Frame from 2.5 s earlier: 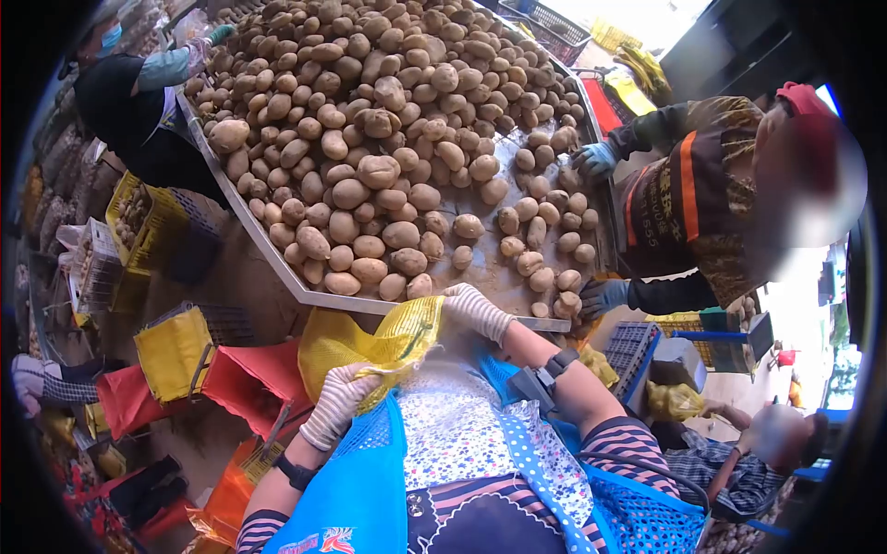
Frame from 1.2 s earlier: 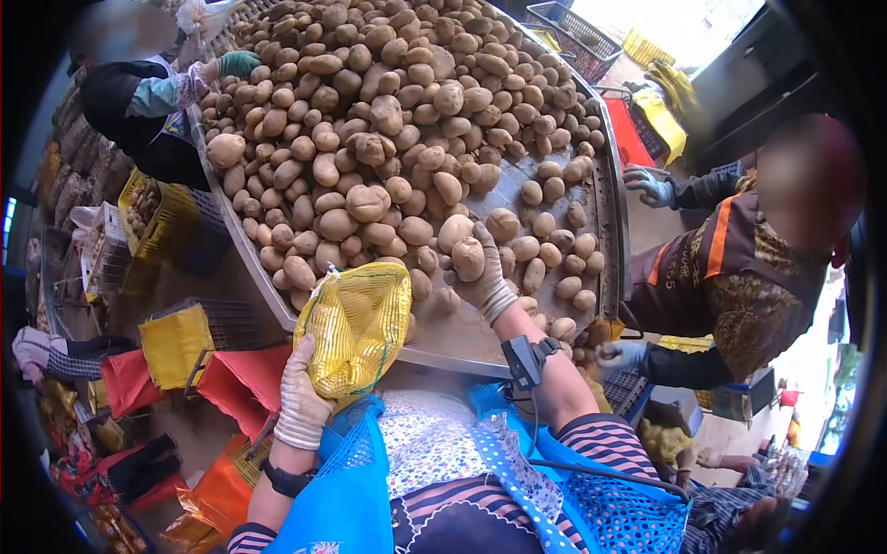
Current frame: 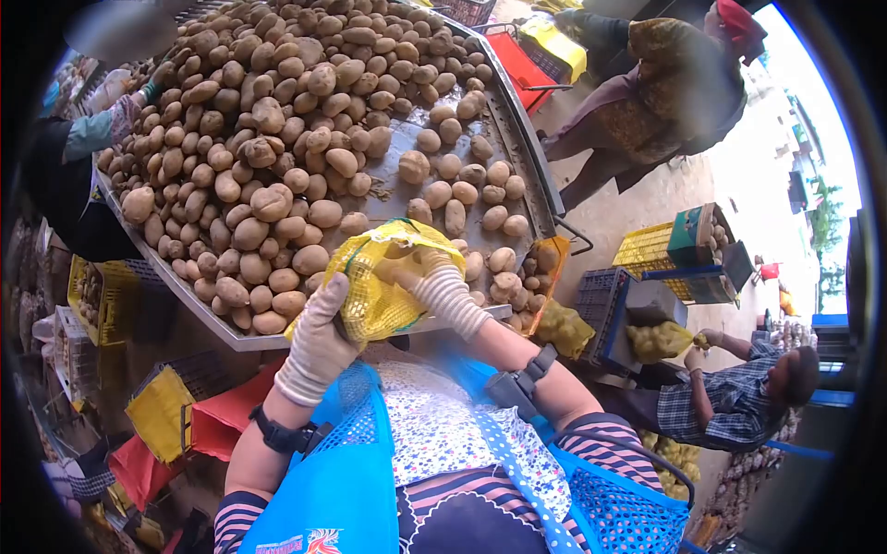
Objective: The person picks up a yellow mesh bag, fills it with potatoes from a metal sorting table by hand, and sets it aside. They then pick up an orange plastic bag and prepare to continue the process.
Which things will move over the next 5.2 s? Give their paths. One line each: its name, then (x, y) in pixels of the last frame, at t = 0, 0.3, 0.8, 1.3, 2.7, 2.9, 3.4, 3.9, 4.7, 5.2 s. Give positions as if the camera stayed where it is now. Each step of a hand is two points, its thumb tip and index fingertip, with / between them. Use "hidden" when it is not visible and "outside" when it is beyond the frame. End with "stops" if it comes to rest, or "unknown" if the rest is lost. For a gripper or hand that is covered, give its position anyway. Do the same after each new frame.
yellow mesh bag: (381, 284) (339, 309) (325, 300) hidden (333, 309) (338, 302) (348, 292) (344, 293) (323, 304) (327, 297)
large round potato: (270, 202) (270, 202) (270, 202) hidden (319, 227) (356, 216) (382, 216) (360, 239) hidden hidden
oval potato: (255, 267) (255, 267) (255, 267) (255, 267) (255, 267) (255, 267) (255, 267) (255, 267) (255, 259) (326, 227)
left hand: (336, 275)/(372, 264) (331, 300)/(347, 297) (306, 296)/(326, 291) unknown
right hand: (394, 274)/(400, 253) (337, 274)/(332, 262) (287, 218)/(256, 207) (331, 223)/(332, 189) (309, 208)/(301, 220) (359, 182)/(331, 207) (401, 190)/(369, 212) (373, 209)/(347, 233) (256, 276)/(240, 248) (331, 232)/(325, 207)

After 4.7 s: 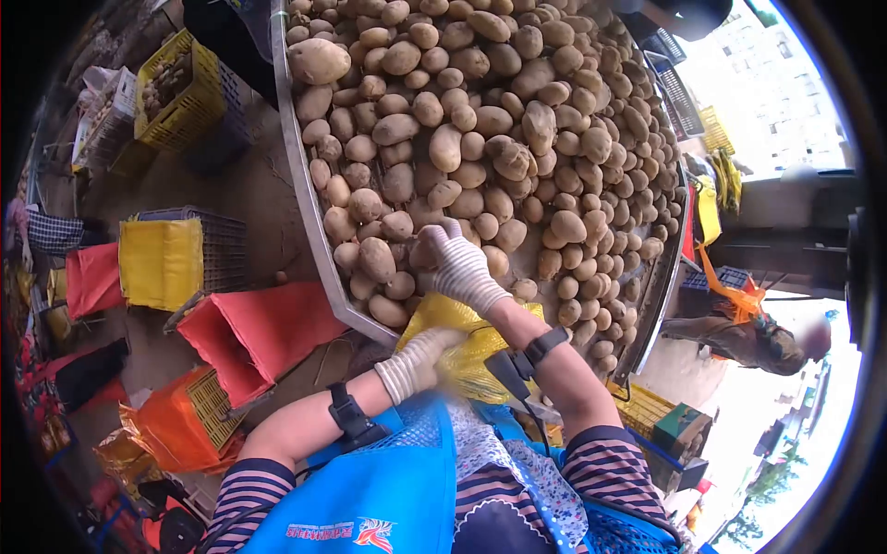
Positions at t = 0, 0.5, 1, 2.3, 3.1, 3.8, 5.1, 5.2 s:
yellow mesh bag: (468, 346) (494, 358) (523, 352) (488, 328) (523, 321) (491, 304) (511, 310) (507, 305)
oval potato: (428, 249) (550, 314) (523, 348) hidden hidden hidden hidden hidden
oval potato: (568, 226) (568, 226) (568, 226) (516, 228) (550, 321) hidden hidden hidden
pale potato: (593, 226) (593, 226) (593, 226) (593, 226) (593, 226) (518, 225) (539, 242) (510, 283)
left hand: (464, 334)/(473, 334) (492, 323)/(501, 323) (515, 314)/(527, 314) (457, 276)/(471, 282) (498, 268)/(517, 280) (464, 257)/(484, 266) (490, 234)/(512, 245) (495, 233)/(515, 242)
right hand: (424, 273)/(429, 232) (571, 343)/(564, 300) (548, 343)/(548, 321) (534, 222)/(517, 206) (550, 247)/(541, 239) (543, 193)/(534, 182) (607, 230)/(557, 237) (566, 272)/(538, 269)

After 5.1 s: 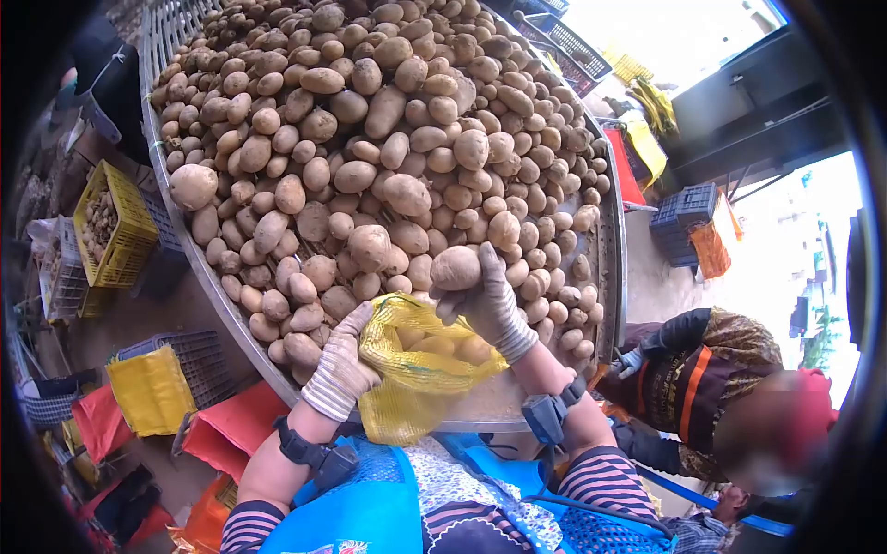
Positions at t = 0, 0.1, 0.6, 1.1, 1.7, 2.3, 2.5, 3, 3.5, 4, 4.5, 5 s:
yellow mesh bag: (420, 363) (413, 361) (399, 354) (425, 365) (440, 328) (424, 313) (427, 312) (432, 319) (421, 313) (415, 313) (426, 331) (450, 362)
pale potato: (456, 267) (440, 320) hidden hidden hidden hidden hidden hidden hidden hidden hidden hidden
smooth oval potato: (355, 176) (355, 176) (349, 173) (475, 274) hidden hidden hidden hidden hidden hidden hidden hidden
round potato: (471, 148) (471, 148) (471, 148) (471, 148) (452, 138) hidden hidden hidden hidden hidden hidden hidden
large dark potato: (349, 107) (349, 107) (349, 107) (349, 107) (349, 107) (349, 107) (349, 107) (349, 107) (349, 107) (349, 107) (449, 184) (496, 260)
left hand: (370, 301)/(400, 299) (372, 299)/(401, 295) (348, 313)/(377, 311) (386, 306)/(414, 300) (389, 276)/(421, 280) (382, 275)/(409, 280) (386, 270)/(414, 277) (390, 273)/(418, 278) (384, 276)/(414, 279) (385, 277)/(406, 283) (384, 286)/(412, 287) (410, 339)/(429, 337)
right hand: (487, 246)/(440, 274) (452, 312)/(433, 313) (353, 189)/(341, 167) (506, 261)/(450, 275) (441, 155)/(433, 128) (472, 233)/(475, 214) (472, 178)/(487, 150) (436, 211)/(442, 193) (406, 218)/(414, 213) (346, 115)/(336, 93) (478, 158)/(428, 178) (495, 272)/(501, 251)

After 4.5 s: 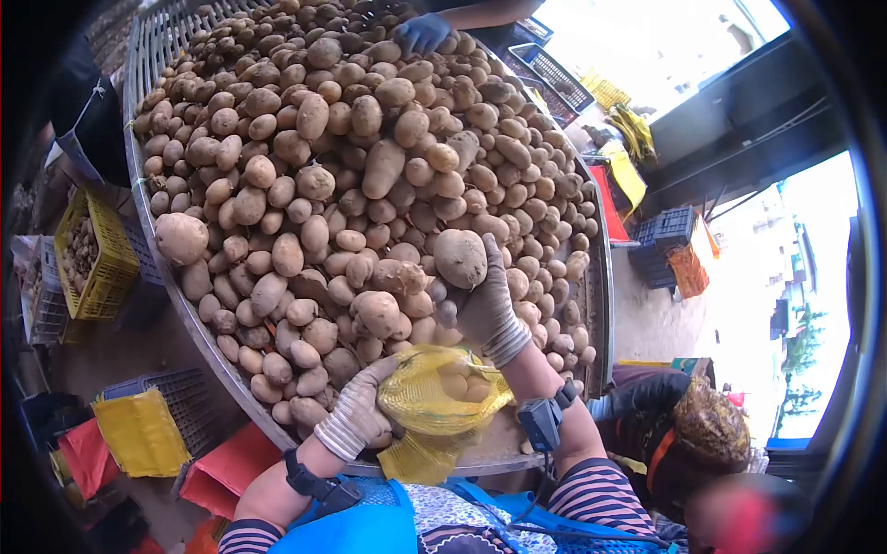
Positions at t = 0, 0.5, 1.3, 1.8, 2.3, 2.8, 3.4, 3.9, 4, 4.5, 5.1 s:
yellow mesh bag: (441, 402) (461, 423) (409, 408) (417, 416) (459, 426) (464, 431) (414, 442) (439, 441) (444, 445) (416, 442) (438, 441)
large dark potato: (460, 258) (500, 323) hidden hidden hidden hidden hidden hidden hidden hidden hidden
brown potato: hidden hidden hidden (402, 270) (512, 362) (490, 398) hidden hidden hidden hidden hidden
round potato: hidden hidden hidden hidden hidden hidden (320, 329) (457, 401) (459, 429) (427, 439) hidden
left hand: (397, 360)/(425, 359) (424, 407)/(440, 402) (407, 410)/(422, 408) (386, 390)/(412, 390) (425, 378)/(456, 382) (432, 383)/(459, 380) (381, 413)/(396, 399) (397, 404)/(422, 397) (413, 413)/(436, 401) (370, 426)/(393, 413) (383, 415)/(410, 405)
right hand: (491, 232)/(440, 252) (500, 337)/(504, 314) (241, 218)/(227, 198) (415, 243)/(400, 251) (550, 356)/(518, 344) (492, 426)/(494, 385) (324, 334)/(313, 308) (471, 397)/(449, 378) (459, 446)/(462, 403) (419, 321)/(415, 291) (510, 332)/(470, 328)

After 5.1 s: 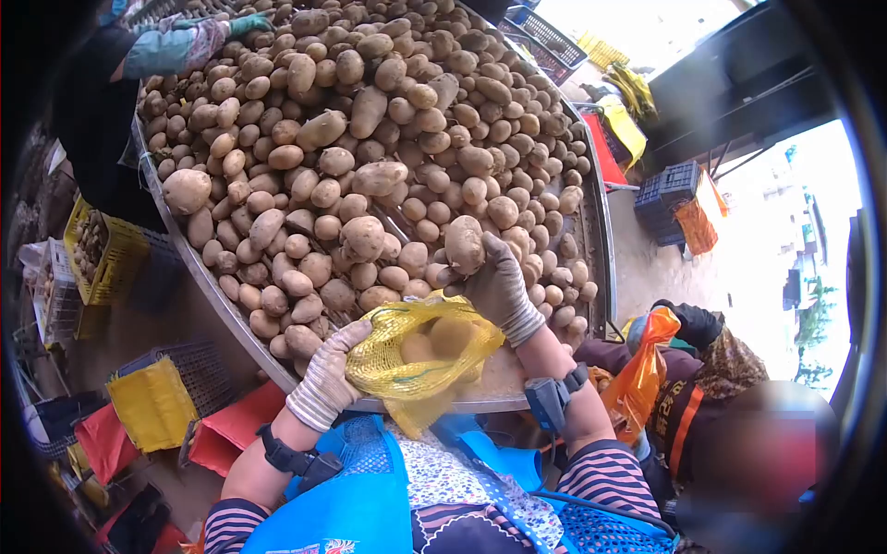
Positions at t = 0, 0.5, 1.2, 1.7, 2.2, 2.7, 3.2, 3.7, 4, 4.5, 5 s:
yellow mesh bag: (423, 353) (429, 360) (425, 354) (419, 367) (400, 351) (394, 355) (404, 364) (421, 377) (414, 382) (408, 371) (406, 358)
oval potato: (464, 244) (431, 373) hidden hidden hidden hidden hidden hidden hidden hidden hidden
round potato: (502, 212) (502, 212) (471, 252) (404, 371) hidden hidden hidden hidden hidden hidden hidden
oval potato: hidden hidden hidden hidden hidden hidden hidden (409, 272) (430, 340) hidden hidden
left hand: (365, 322)/(395, 316) (383, 343)/(408, 331) (368, 329)/(395, 323) (365, 348)/(400, 340) (338, 337)/(368, 338) (349, 335)/(374, 338) (364, 358)/(390, 358) (365, 367)/(392, 356) (363, 334)/(394, 326) (344, 354)/(370, 344) (340, 330)/(366, 327)
right hand: (487, 233)/(451, 236) (440, 381)/(428, 356) (485, 234)/(463, 248) (416, 393)/(404, 363) (422, 217)/(415, 202) (360, 270)/(349, 255) (384, 266)/(379, 250) (417, 263)/(398, 270) (436, 360)/(418, 326) (420, 251)/(427, 240) (444, 227)/(420, 221)

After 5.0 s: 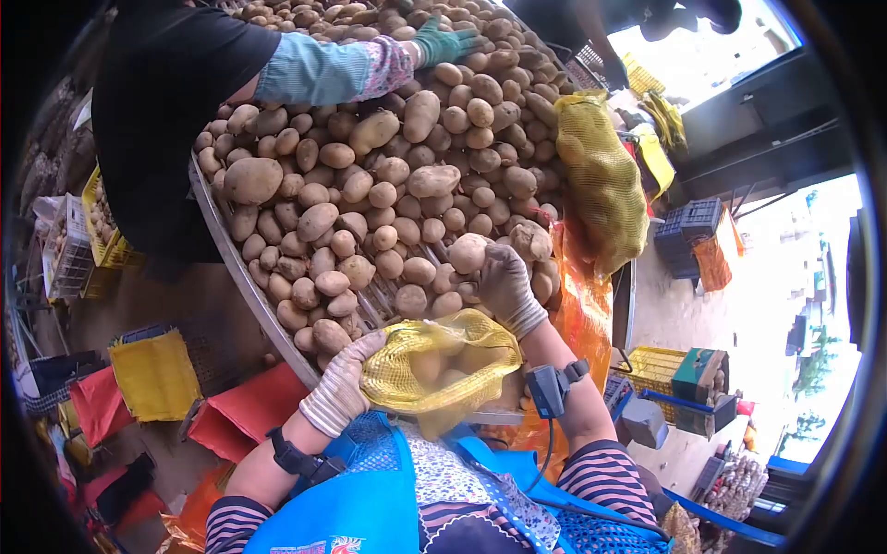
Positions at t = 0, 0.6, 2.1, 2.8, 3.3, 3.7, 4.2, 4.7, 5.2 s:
yellow mesh bag: (441, 367) (432, 388) (420, 395) (422, 383) (441, 377) stops
pale round potato: (468, 252) (434, 375) hidden hidden hidden hidden hidden hidden hidden
large knobby potato: (531, 241) (531, 241) (531, 241) (531, 241) (512, 254) (522, 224) (308, 403) (76, 316) hidden
left hand: (381, 334)/(407, 333) (382, 361)/(410, 353) (371, 387)/(396, 382) (373, 375)/(401, 373) (373, 379)/(392, 372) (321, 369)/(323, 355) (250, 384)/(281, 357) (65, 357)/(72, 316) (205, 257)/(197, 235)
right hand: (493, 245)/(468, 234) (451, 384)/(459, 357) (321, 317)/(299, 297) (381, 258)/(372, 219) (512, 287)/(519, 238) (565, 237)/(532, 210) (334, 441)/(283, 393) (230, 427)/(187, 377) (353, 286)/(350, 247)

